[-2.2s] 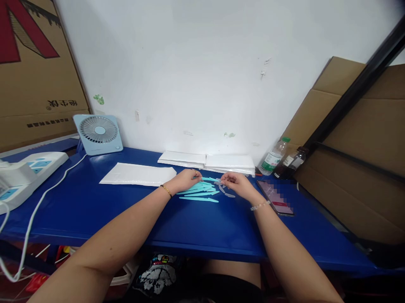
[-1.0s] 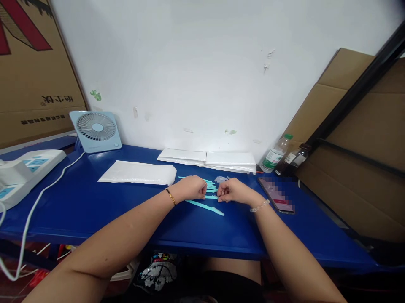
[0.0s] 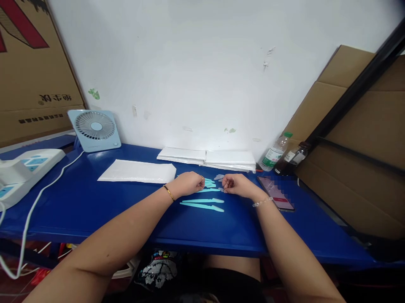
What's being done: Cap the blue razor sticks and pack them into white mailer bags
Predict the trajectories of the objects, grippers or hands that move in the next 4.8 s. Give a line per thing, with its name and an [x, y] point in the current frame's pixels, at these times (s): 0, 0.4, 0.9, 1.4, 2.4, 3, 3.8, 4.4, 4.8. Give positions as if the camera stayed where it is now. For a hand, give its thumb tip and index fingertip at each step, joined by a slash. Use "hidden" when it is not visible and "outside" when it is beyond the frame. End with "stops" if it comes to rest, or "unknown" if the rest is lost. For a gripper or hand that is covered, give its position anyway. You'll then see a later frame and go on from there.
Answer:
left hand: [199, 188]/[200, 190] [203, 193]/[201, 193] [203, 196]/[203, 195] [201, 193]/[205, 194] [193, 181]/[195, 182] [197, 181]/[198, 183] [201, 186]/[203, 188] [195, 181]/[195, 186] [198, 179]/[198, 181]
right hand: [225, 192]/[224, 187] [224, 193]/[223, 187] [225, 193]/[223, 186] [223, 194]/[221, 187] [228, 183]/[227, 184] [220, 183]/[219, 184] [217, 186]/[216, 187] [233, 179]/[233, 180] [224, 178]/[224, 179]

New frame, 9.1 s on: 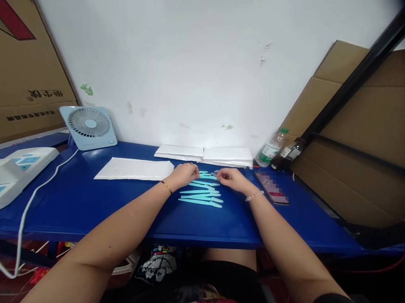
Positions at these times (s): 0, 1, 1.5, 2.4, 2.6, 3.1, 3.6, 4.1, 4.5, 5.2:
bunch of blue razor sticks: [202, 190] [202, 190] [202, 190] [202, 190] [202, 190] [202, 190] [207, 200] [212, 190] [204, 200] [261, 232]
left hand: [198, 176]/[196, 178] [194, 176]/[194, 177] [195, 176]/[195, 178] [191, 173]/[190, 174] [192, 173]/[190, 174] [197, 175]/[196, 176] [203, 203]/[203, 197] [214, 198]/[210, 195] [225, 201]/[212, 204] [229, 250]/[223, 223]
right hand: [220, 180]/[218, 181] [219, 179]/[220, 181] [220, 178]/[219, 181] [220, 173]/[219, 175] [218, 174]/[217, 176] [213, 176]/[211, 178] [209, 205]/[207, 198] [215, 195]/[208, 173] [211, 199]/[207, 164] [248, 208]/[249, 206]

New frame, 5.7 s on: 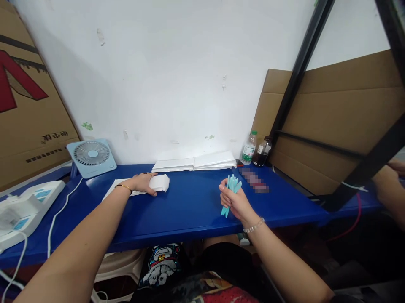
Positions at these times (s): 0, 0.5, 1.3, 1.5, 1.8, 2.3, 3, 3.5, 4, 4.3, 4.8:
white bubble mailer bag: [138, 185] [195, 184] [207, 208] [207, 199] [205, 199] [212, 146] [212, 156] stops
white bubble mailer bag: [173, 164] [173, 164] [173, 164] [173, 164] [173, 164] [173, 164] [166, 162] [174, 168] [182, 164] [182, 167] [166, 162]
bunch of blue razor sticks: [230, 195] [240, 142] [204, 161] hidden hidden hidden hidden hidden hidden hidden hidden
left hand: [156, 195]/[158, 174] [196, 172]/[214, 164] [199, 178]/[220, 172] [199, 182]/[222, 179] [204, 192]/[210, 194] [176, 165]/[188, 168] [166, 165]/[170, 168] [167, 158]/[167, 159] [176, 152]/[173, 152] [177, 154]/[173, 154] [163, 147]/[156, 149]
right hand: [220, 186]/[223, 189] [235, 121]/[234, 133] [206, 156]/[202, 153] [213, 152]/[214, 156] [226, 158]/[221, 153] [225, 142]/[224, 146] [182, 163]/[181, 164] [200, 188]/[199, 171] [204, 190]/[202, 177] [199, 186]/[200, 184] [197, 187]/[199, 183]

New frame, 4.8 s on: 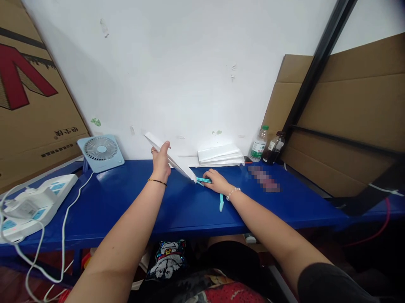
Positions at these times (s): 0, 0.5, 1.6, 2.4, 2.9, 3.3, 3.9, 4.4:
white bubble mailer bag: [171, 158] [157, 137] [137, 183] stops
bunch of blue razor sticks: [203, 180] [190, 179] [202, 181] stops
left hand: [168, 142]/[161, 144] [166, 126]/[154, 121] [203, 178]/[200, 177] [197, 175]/[197, 177] [190, 170]/[191, 172] [197, 173]/[196, 171] [202, 180]/[201, 180] [191, 172]/[191, 175]
right hand: [203, 183]/[204, 180] [203, 185]/[204, 180] [212, 185]/[213, 183] [210, 176]/[210, 176] [216, 173]/[215, 175] [217, 182]/[216, 180] [218, 178]/[219, 178] [219, 176]/[221, 175]

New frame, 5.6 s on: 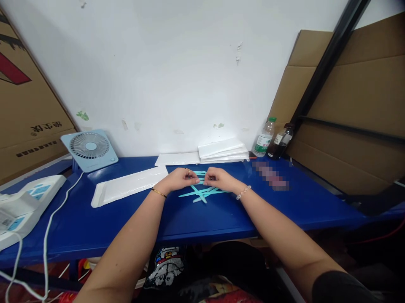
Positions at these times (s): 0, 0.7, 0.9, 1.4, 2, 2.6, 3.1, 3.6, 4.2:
left hand: [199, 181]/[196, 181] [194, 189]/[193, 187] [193, 182]/[191, 182] [193, 178]/[190, 179] [198, 177]/[197, 173] [199, 175]/[200, 175] [196, 172]/[196, 173] [189, 178]/[188, 175] [193, 182]/[192, 185]
right hand: [204, 184]/[207, 184] [217, 176]/[215, 177] [214, 183]/[211, 182] [211, 180]/[211, 182] [217, 174]/[215, 173] [212, 174]/[211, 175] [214, 173]/[213, 172] [218, 172]/[216, 173] [204, 183]/[203, 183]

